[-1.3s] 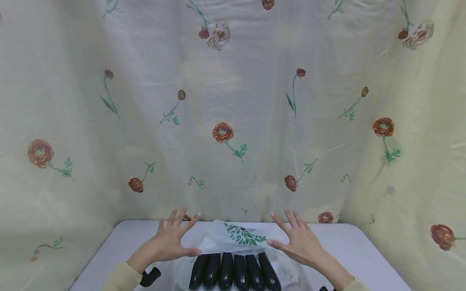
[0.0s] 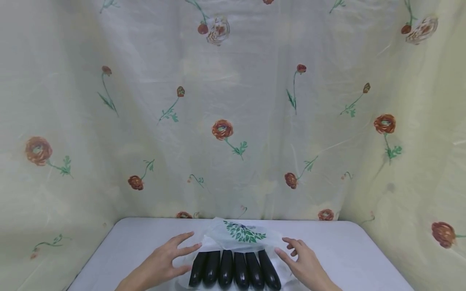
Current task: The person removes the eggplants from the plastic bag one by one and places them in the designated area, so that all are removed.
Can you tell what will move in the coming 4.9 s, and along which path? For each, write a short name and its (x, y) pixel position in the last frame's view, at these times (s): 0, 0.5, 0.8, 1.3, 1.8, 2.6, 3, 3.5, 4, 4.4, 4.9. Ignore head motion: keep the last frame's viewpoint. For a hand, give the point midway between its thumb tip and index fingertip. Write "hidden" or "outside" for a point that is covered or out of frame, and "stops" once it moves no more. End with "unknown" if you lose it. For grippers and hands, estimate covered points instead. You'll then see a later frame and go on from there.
left hand: (206, 247) (213, 252) (218, 248) (214, 239) (211, 233) (208, 237) stops
right hand: (281, 237) (277, 246) (278, 247) (278, 246) (278, 246) (283, 245) (281, 248) (276, 258) (276, 261) (277, 263) (277, 267)

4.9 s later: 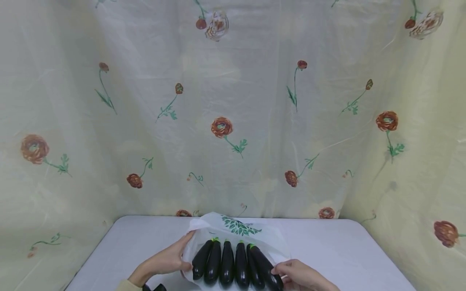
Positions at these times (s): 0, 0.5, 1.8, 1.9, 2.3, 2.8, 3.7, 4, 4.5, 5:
dark purple eggplant: (267, 268) (267, 268) (300, 242) (300, 241) (304, 242) (305, 245) (307, 251) stops
right hand: (277, 266) (280, 264) (305, 238) (305, 237) (308, 237) (309, 240) (309, 245) (309, 246) (311, 246) (314, 241)

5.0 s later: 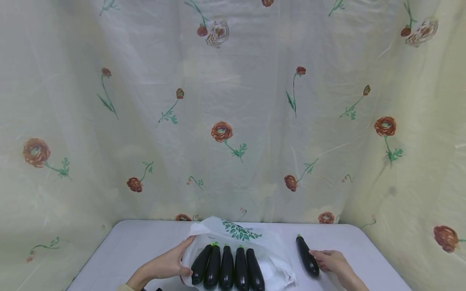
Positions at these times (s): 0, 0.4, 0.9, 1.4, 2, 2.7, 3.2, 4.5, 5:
right hand: (314, 246) (318, 240) (314, 235) (305, 234) (295, 234) (282, 238) (275, 242) (264, 254) (261, 258)

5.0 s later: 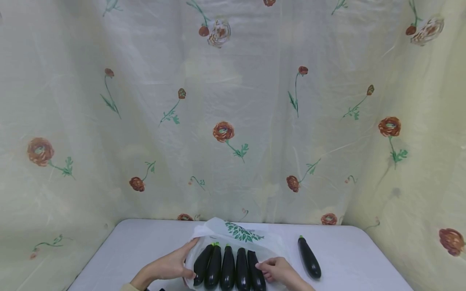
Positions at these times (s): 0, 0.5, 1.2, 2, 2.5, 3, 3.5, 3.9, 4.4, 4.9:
dark purple eggplant: (256, 272) (255, 272) (256, 271) (257, 271) (257, 271) (259, 272) (260, 273) (260, 273) (264, 273) (270, 269)
right hand: (262, 259) (261, 261) (262, 263) (263, 261) (264, 262) (265, 265) (267, 266) (267, 267) (270, 266) (276, 261)

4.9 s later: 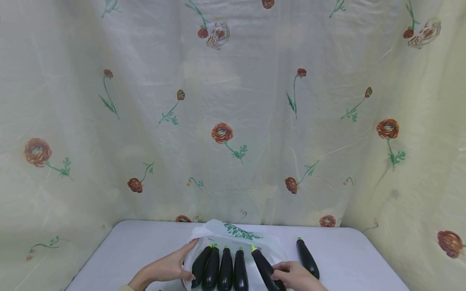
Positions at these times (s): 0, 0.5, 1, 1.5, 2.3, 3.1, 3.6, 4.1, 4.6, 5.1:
dark purple eggplant: (268, 271) (277, 265) (287, 256) (301, 248) (313, 247) (321, 251) (321, 255) (322, 259) stops
right hand: (274, 263) (283, 256) (293, 246) (306, 240) (318, 241) (323, 244) (322, 248) stops

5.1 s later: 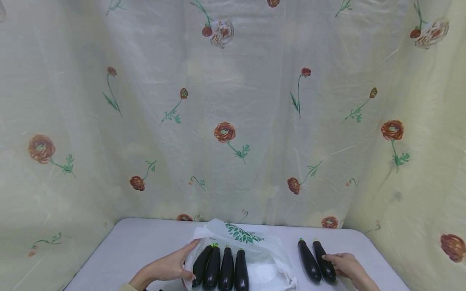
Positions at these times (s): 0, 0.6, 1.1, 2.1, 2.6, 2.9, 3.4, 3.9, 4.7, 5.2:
right hand: (325, 251) (331, 243) (323, 238) (298, 240) (285, 243) (278, 248) (266, 257) (257, 261) (250, 260) (247, 260)

